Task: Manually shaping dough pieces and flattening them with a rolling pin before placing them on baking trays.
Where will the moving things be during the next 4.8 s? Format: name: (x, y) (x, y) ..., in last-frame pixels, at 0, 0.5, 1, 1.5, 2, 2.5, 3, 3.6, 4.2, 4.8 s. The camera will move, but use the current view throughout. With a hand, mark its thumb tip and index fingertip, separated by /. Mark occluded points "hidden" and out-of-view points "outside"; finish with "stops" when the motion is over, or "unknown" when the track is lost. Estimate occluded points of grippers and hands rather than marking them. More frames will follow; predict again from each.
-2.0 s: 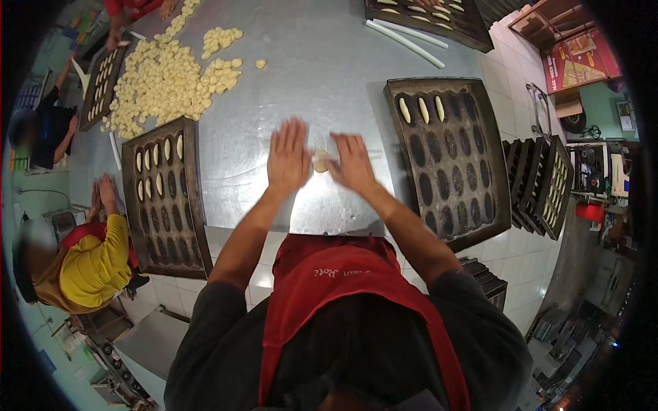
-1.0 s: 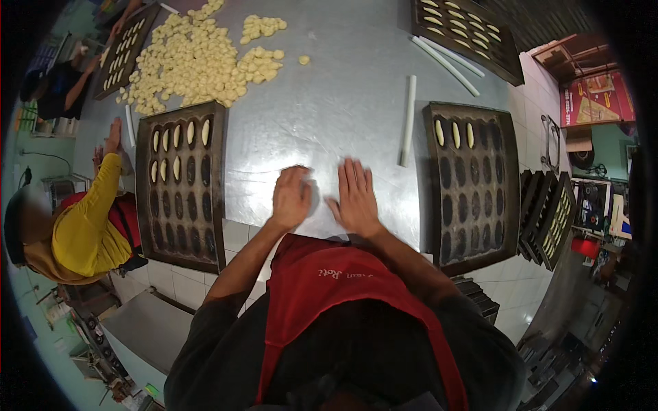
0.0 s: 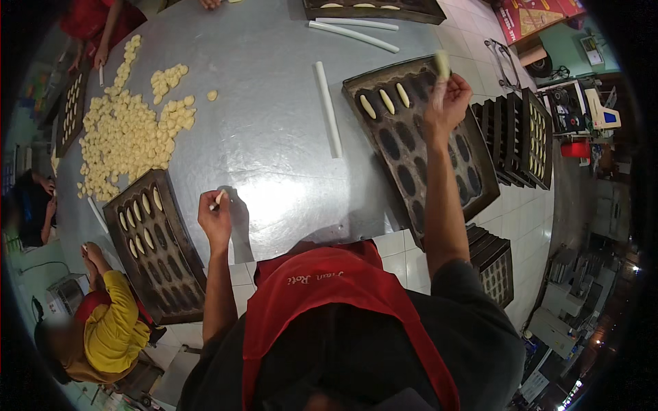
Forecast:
white rolling pin: (329, 109) (326, 104) (307, 183) (325, 83) (325, 83) (325, 83) (325, 83) (325, 83) (327, 157) (317, 205)
dough piece: (442, 65) (417, 90) stops
dough piece: (219, 198) (307, 182) (300, 182) (303, 193) (308, 205) (302, 195) (427, 85) stops
dough piece: hidden hidden hidden hidden hidden (221, 124) (238, 227) (269, 219) (296, 187) (296, 190)
left hand: (226, 193)/(218, 190) (306, 189)/(304, 175) (286, 178)/(270, 152) (314, 220)/(305, 196) (231, 172)/(222, 160) (224, 126)/(218, 121) (242, 224)/(238, 225) (271, 218)/(267, 214) (304, 205)/(300, 183) (302, 217)/(292, 193)
right hand: (437, 78)/(447, 75) (323, 122)/(329, 108) (307, 183)/(305, 165) (328, 207)/(309, 191) (292, 217)/(290, 182) (324, 197)/(319, 187) (431, 96)/(436, 89) (358, 108)/(364, 102) (330, 164)/(328, 152) (318, 207)/(316, 191)

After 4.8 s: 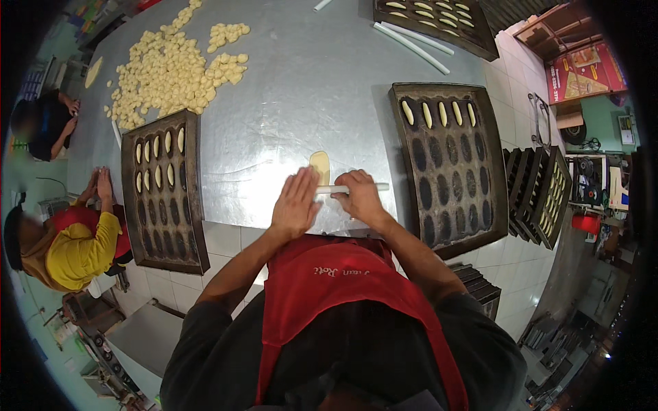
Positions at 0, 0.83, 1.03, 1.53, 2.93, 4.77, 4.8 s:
white rolling pin: (337, 189) (390, 125) (390, 125) (390, 125) (335, 161) (347, 119) (347, 119)
dough piece: (320, 171) (320, 171) (315, 174) (318, 153) (416, 151) stops
dough piece: hidden hidden hidden (235, 83) (329, 165) (370, 149) (393, 137)
left hand: (317, 199)/(315, 173) (320, 201)/(318, 177) (314, 197)/(313, 179) (247, 83)/(236, 86) (316, 145)/(308, 116) (269, 138)/(264, 133) (272, 144)/(267, 139)
right hand: (335, 195)/(337, 179) (333, 197)/(328, 178) (321, 163)/(319, 152) (303, 150)/(310, 128) (337, 162)/(335, 148) (372, 170)/(376, 161) (395, 158)/(402, 150)

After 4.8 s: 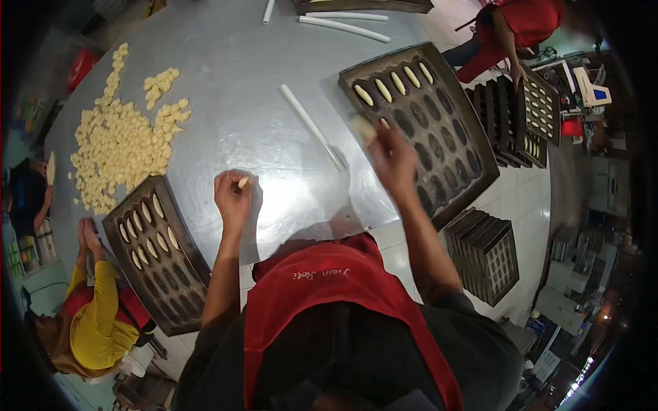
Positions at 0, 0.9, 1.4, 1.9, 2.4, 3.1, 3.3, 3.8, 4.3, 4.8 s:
white rolling pin: (313, 126) (314, 180) (333, 148) (276, 92) (276, 92) (276, 92) (276, 92) (276, 123) (295, 200) (336, 134)
dough piece: (362, 128) (406, 125) stops
dough piece: (244, 182) (305, 184) (312, 188) (310, 193) (308, 204) (419, 113) (423, 117) stops
dough piece: hidden hidden hidden hidden hidden (257, 193) (282, 196) (293, 190) stops
left hand: (246, 174)/(240, 171) (292, 174)/(273, 150) (314, 198)/(300, 175) (282, 209)/(277, 200) (177, 128)/(170, 120) (263, 192)/(259, 185) (283, 198)/(278, 189) (298, 201)/(291, 185) (283, 195)/(264, 172) (296, 196)/(277, 177)
right hand: (371, 148)/(375, 138) (318, 179)/(309, 168) (327, 180)/(319, 164) (297, 205)/(289, 177) (302, 207)/(299, 187) (410, 120)/(412, 109) (297, 124)/(297, 100) (293, 128)/(291, 116) (305, 192)/(300, 176) (305, 185)/(289, 169)

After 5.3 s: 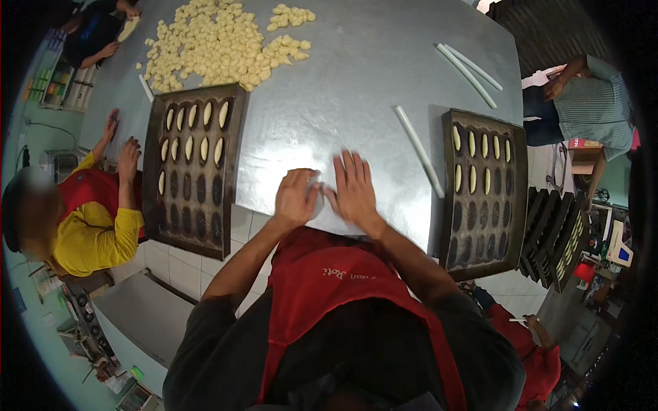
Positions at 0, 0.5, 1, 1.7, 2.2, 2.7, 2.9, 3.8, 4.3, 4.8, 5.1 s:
white rolling pin: (421, 150) (421, 150) (421, 150) (390, 187) (396, 178) (425, 154) (425, 154) (425, 154) (424, 146) (386, 180) (402, 173)
dough piece: (353, 185) (349, 195) (531, 172) (501, 183) stops
dough piece: hidden hidden (321, 151) (379, 178) (374, 180) (366, 188) (373, 186) (504, 164) (511, 183) stops
dough piece: hidden hidden hidden hidden hidden hidden hidden (313, 156) (373, 178) (373, 179) (375, 193)
left hand: (314, 185)/(314, 175) (274, 58)/(266, 51) (320, 150)/(320, 144) (366, 183)/(371, 157) (364, 219)/(371, 194) (361, 208)/(364, 191) (328, 159)/(328, 149) (315, 156)/(314, 148) (369, 182)/(370, 170) (361, 168)/(361, 139) (372, 194)/(378, 170)
right hand: (330, 191)/(338, 163) (341, 200)/(348, 179) (516, 174)/(521, 175) (389, 188)/(391, 176) (394, 192)/(402, 181) (373, 192)/(370, 173) (349, 182)/(360, 156) (496, 174)/(503, 172) (422, 158)/(428, 143) (378, 183)/(386, 165) (391, 188)/(394, 174)

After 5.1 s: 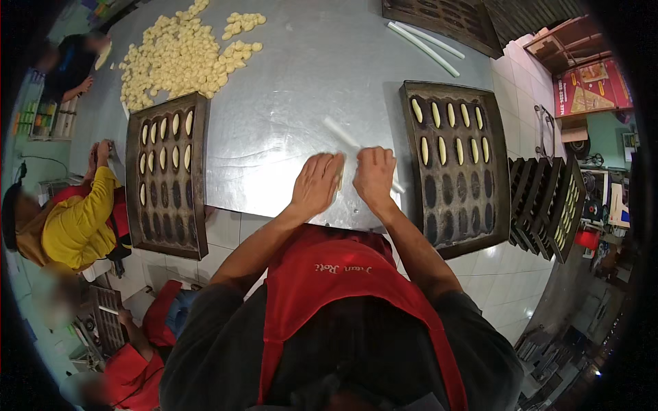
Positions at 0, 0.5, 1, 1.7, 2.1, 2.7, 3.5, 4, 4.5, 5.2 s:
white rolling pin: (363, 153) (391, 109) (391, 109) (391, 109) (363, 139) (365, 146) (399, 120) (399, 120) (399, 120) (341, 154)
dough piece: (338, 177) (321, 172) (331, 171) (432, 187) stops
dough piece: hidden hidden (260, 48) (299, 148) (338, 164) (335, 164) (338, 184) (331, 175) (451, 185) (450, 188)
dough piece: hidden hidden hidden hidden hidden hidden hidden (240, 57) (300, 151) (334, 160)
left hand: (335, 179)/(338, 153) (311, 181)/(313, 170) (258, 56)/(258, 46) (304, 151)/(304, 141) (332, 176)/(337, 158) (337, 201)/(338, 174) (263, 138)/(262, 128) (249, 63)/(242, 59) (308, 152)/(308, 147) (326, 141)/(318, 111)
right hand: (357, 171)/(358, 157) (322, 166)/(325, 146) (313, 170)/(321, 149) (429, 187)/(438, 178) (368, 151)/(374, 139) (367, 169)/(371, 155) (315, 182)/(326, 152) (344, 184)/(345, 171) (446, 189)/(458, 181) (345, 159)/(347, 144)

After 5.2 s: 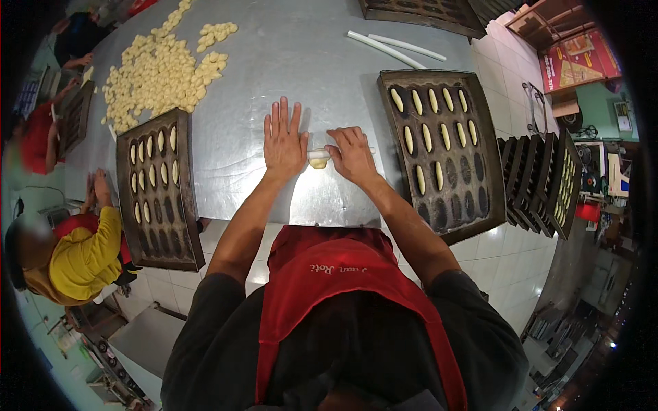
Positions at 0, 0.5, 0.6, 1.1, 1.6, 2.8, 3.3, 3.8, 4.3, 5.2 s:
white rolling pin: (325, 153) (368, 124) (368, 124) (368, 124) (368, 124) (327, 159) (358, 130) (372, 110) stops
dough piece: (318, 160) (327, 166) (323, 174) (324, 193) (315, 181) (456, 171) stops
dough piece: hidden hidden hidden hidden hidden (319, 162) (321, 165) (310, 174) (309, 175) (476, 174)
left hand: (308, 142)/(296, 113) (324, 174)/(320, 152) (321, 186)/(319, 164) (253, 149)/(250, 140) (219, 61)/(218, 53) (309, 150)/(300, 120) (327, 186)/(323, 164) (303, 188)/(302, 175) (273, 193)/(270, 177) (292, 251)/(284, 238)
right hand: (329, 158)/(329, 142) (340, 164)/(337, 148) (333, 179)/(326, 161) (300, 193)/(307, 158) (318, 190)/(319, 172) (333, 164)/(330, 145) (347, 158)/(347, 144) (307, 159)/(309, 146) (305, 179)/(312, 157) (426, 194)/(435, 187)

